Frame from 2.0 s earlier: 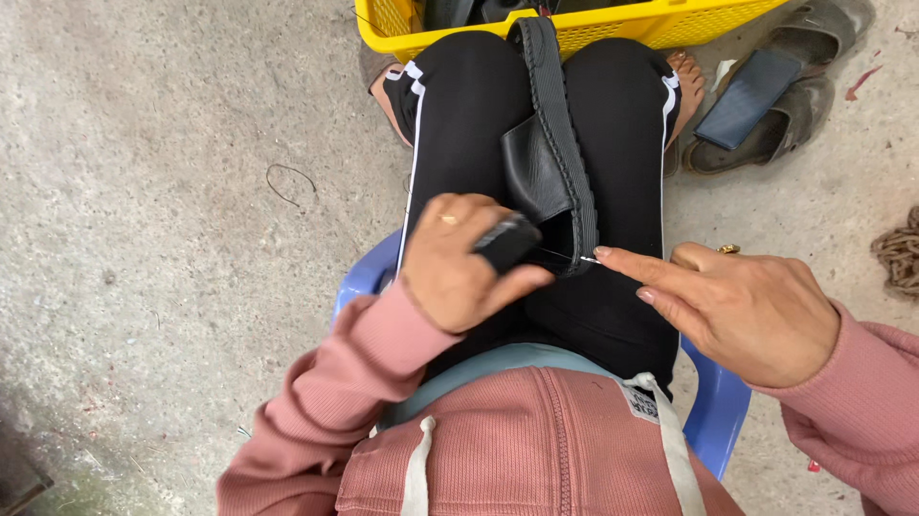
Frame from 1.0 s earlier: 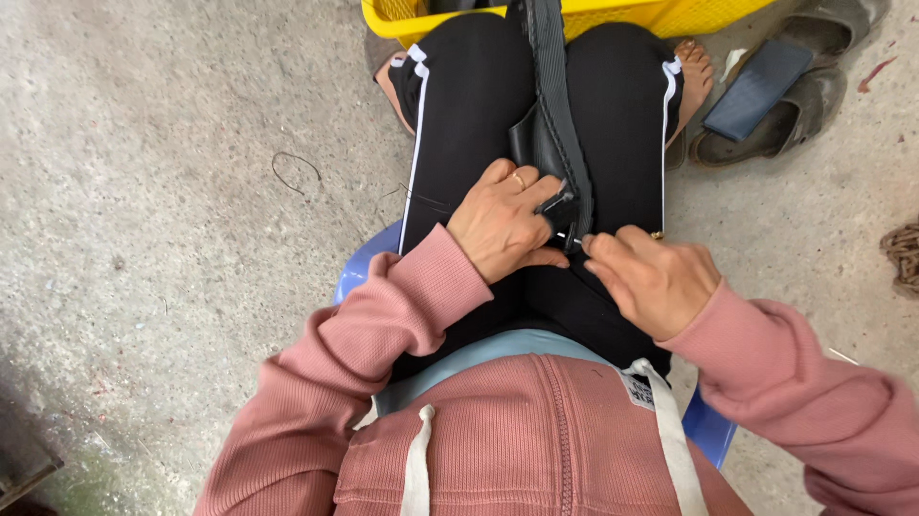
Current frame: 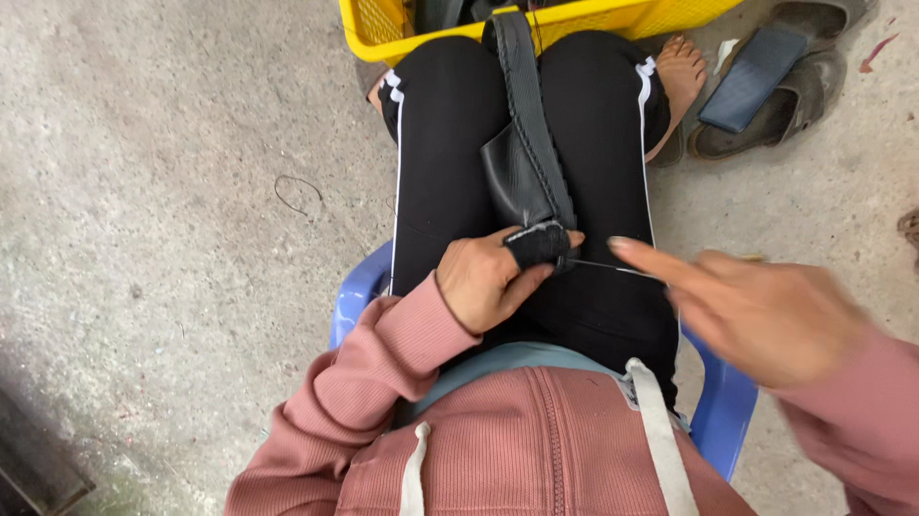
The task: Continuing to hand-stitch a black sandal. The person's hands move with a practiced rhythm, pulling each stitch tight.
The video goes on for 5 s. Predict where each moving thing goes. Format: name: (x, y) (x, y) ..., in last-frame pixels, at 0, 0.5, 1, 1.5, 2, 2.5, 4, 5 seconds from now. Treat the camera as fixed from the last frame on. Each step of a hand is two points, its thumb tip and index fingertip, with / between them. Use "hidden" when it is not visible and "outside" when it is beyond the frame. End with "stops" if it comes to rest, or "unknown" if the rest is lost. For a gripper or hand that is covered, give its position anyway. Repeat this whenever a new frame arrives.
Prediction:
wooden-handled stitching awl: (672, 282) (729, 311) (625, 307) (638, 309) (651, 310) (757, 230) (601, 280) (584, 275)
black stitching thread: (596, 265) (584, 275) (493, 227) (580, 266) (474, 235) (513, 264) (462, 256) (421, 247)
left hand: (550, 275)/(577, 238) (443, 198)/(441, 171) (563, 344)/(551, 337) (502, 308)/(474, 313) (345, 130)/(383, 145) (429, 242)/(442, 225) (548, 356)/(529, 276) (515, 299)/(496, 305)
right hand: (686, 305)/(629, 249) (685, 317)/(693, 325) (602, 300)/(569, 284) unknown

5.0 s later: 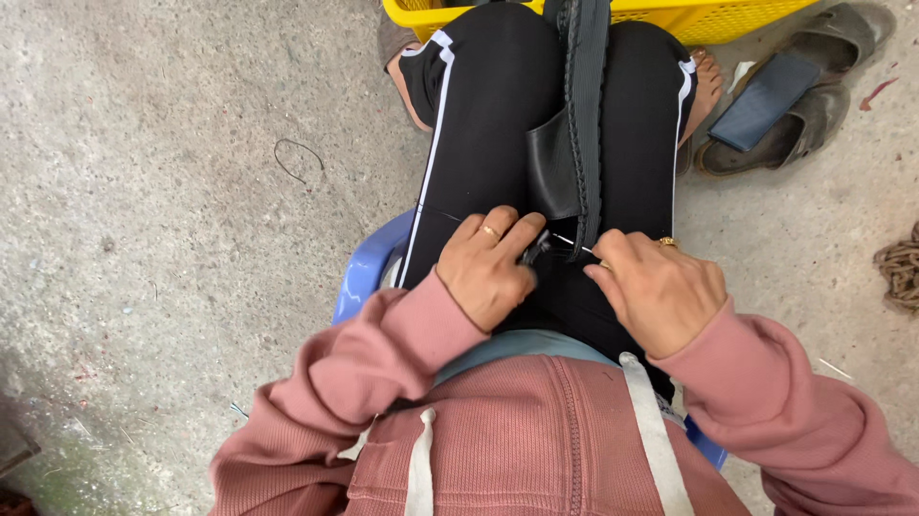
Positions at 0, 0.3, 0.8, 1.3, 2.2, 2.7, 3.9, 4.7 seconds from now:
wooden-handled stitching awl: (607, 262) (611, 262) (664, 279) (723, 317) (628, 278) (652, 297) (779, 260) (631, 261)
black stitching thread: (448, 216) (471, 226) (602, 259) (536, 236) (461, 203) (481, 206) hidden (488, 253)
left hand: (537, 280)/(516, 284) (565, 285)/(565, 278) (563, 270)/(583, 228) (466, 196)/(479, 161) (596, 261)/(579, 232) (583, 301)/(602, 280) (591, 284)/(533, 271) (577, 332)/(544, 290)
right hand: (597, 269)/(606, 259) (602, 262)/(592, 224) (679, 296)/(626, 241) (702, 313)/(685, 319) (629, 233)/(625, 249) (670, 279)/(656, 235) (732, 231)/(719, 238) (631, 280)/(601, 241)

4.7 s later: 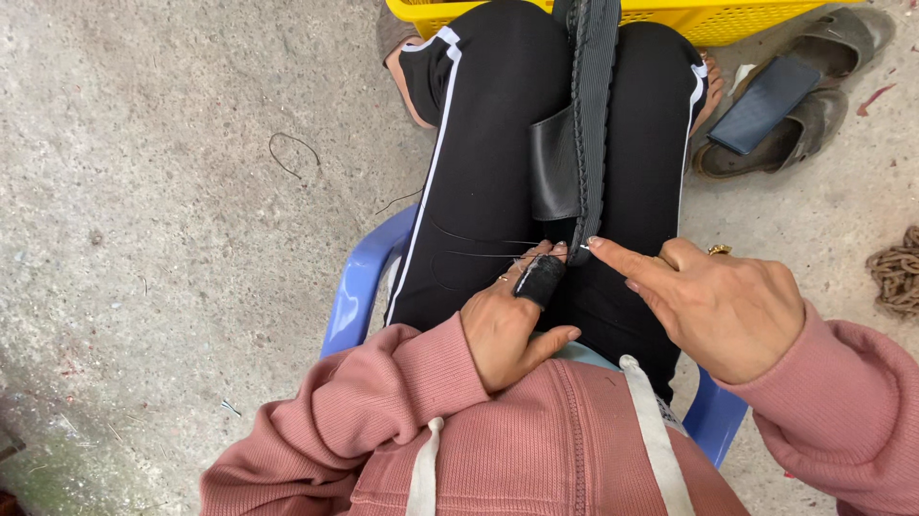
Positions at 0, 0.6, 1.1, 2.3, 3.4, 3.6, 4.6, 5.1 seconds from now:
wooden-handled stitching awl: (632, 264) (624, 262) (615, 262) (675, 271) (644, 306) (783, 272) (820, 273) (646, 256)
black stitching thread: (488, 252) (488, 252) (492, 245) (602, 252) (472, 196) (605, 237) (628, 256) (496, 217)
left hand: (577, 335)/(543, 292) (589, 326)/(559, 285) (261, 171)/(196, 139) (565, 288)/(593, 224) (587, 322)/(576, 314) (542, 270)/(555, 231) (515, 171)/(532, 119) (368, 191)/(366, 183)
right hand: (632, 283)/(602, 243) (621, 282)/(592, 250) (599, 269)/(612, 259) (679, 287)/(626, 227) (617, 295)/(580, 277) (734, 250)/(734, 213) (770, 251)/(756, 281) (644, 276)/(616, 233)

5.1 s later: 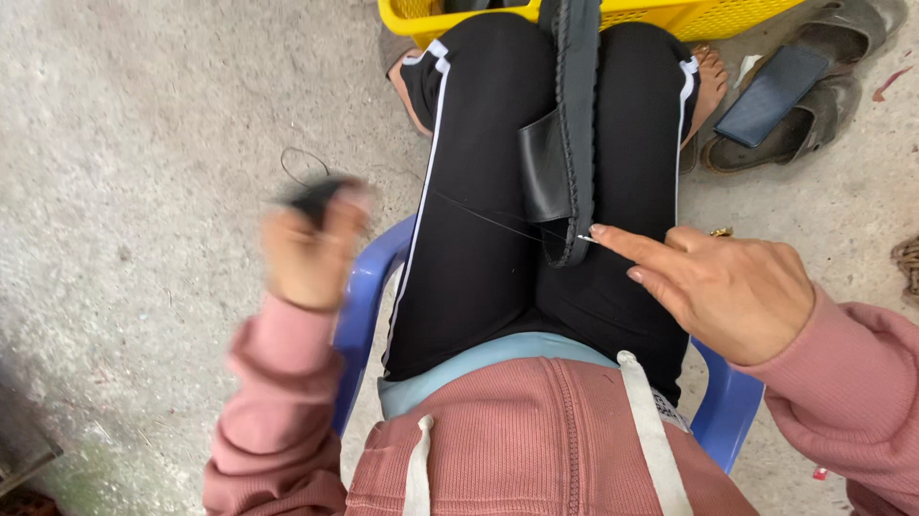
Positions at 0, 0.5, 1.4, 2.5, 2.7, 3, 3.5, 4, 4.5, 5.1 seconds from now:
black slide sandal: (570, 132) (572, 134) (576, 126) stops
wooden-handled stitching awl: (638, 255) (646, 250) (611, 248) (711, 322) (741, 313) (652, 254) (699, 252) (750, 251) (776, 242) (640, 249)
black stitching thread: (491, 222) (491, 225) (540, 240) (627, 264) (531, 250) (552, 245) (632, 224) (636, 239) (566, 232) (493, 225)
left hand: (363, 203)/(361, 195) (576, 326)/(543, 298) (545, 315)/(547, 309) (554, 249)/(588, 214) (465, 207)/(480, 173) (540, 259)/(517, 262) (518, 251)/(505, 237) (372, 172)/(389, 198) (584, 273)/(525, 275) (546, 309)/(541, 250)
right hand: (637, 275)/(607, 234) (645, 270)/(601, 240) (606, 257)/(610, 240) (725, 344)/(697, 294) (717, 299)/(704, 316) (611, 246)/(605, 260) (877, 202)/(894, 162) (709, 237)/(694, 270) (708, 217)/(701, 231) (644, 267)/(610, 225)

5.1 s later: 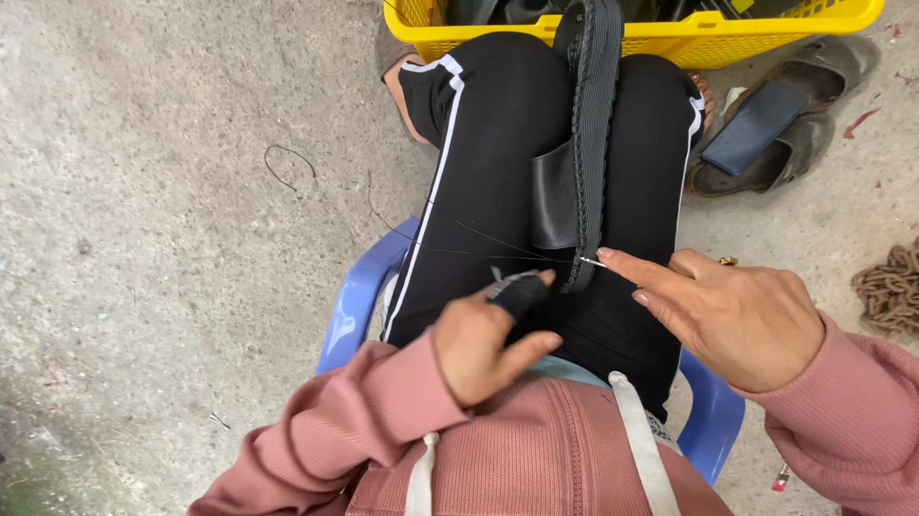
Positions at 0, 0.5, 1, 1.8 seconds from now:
wooden-handled stitching awl: (642, 280) (645, 268) (623, 268) (639, 271)
black stitching thread: (495, 247) (495, 247) (549, 262) (566, 265)
left hand: (548, 336)/(544, 276) (586, 356)/(567, 273) (522, 277)/(496, 282) (561, 291)/(557, 211)
right hand: (644, 297)/(614, 253) (631, 286)/(600, 257) (614, 282)/(619, 261) (639, 276)/(601, 238)

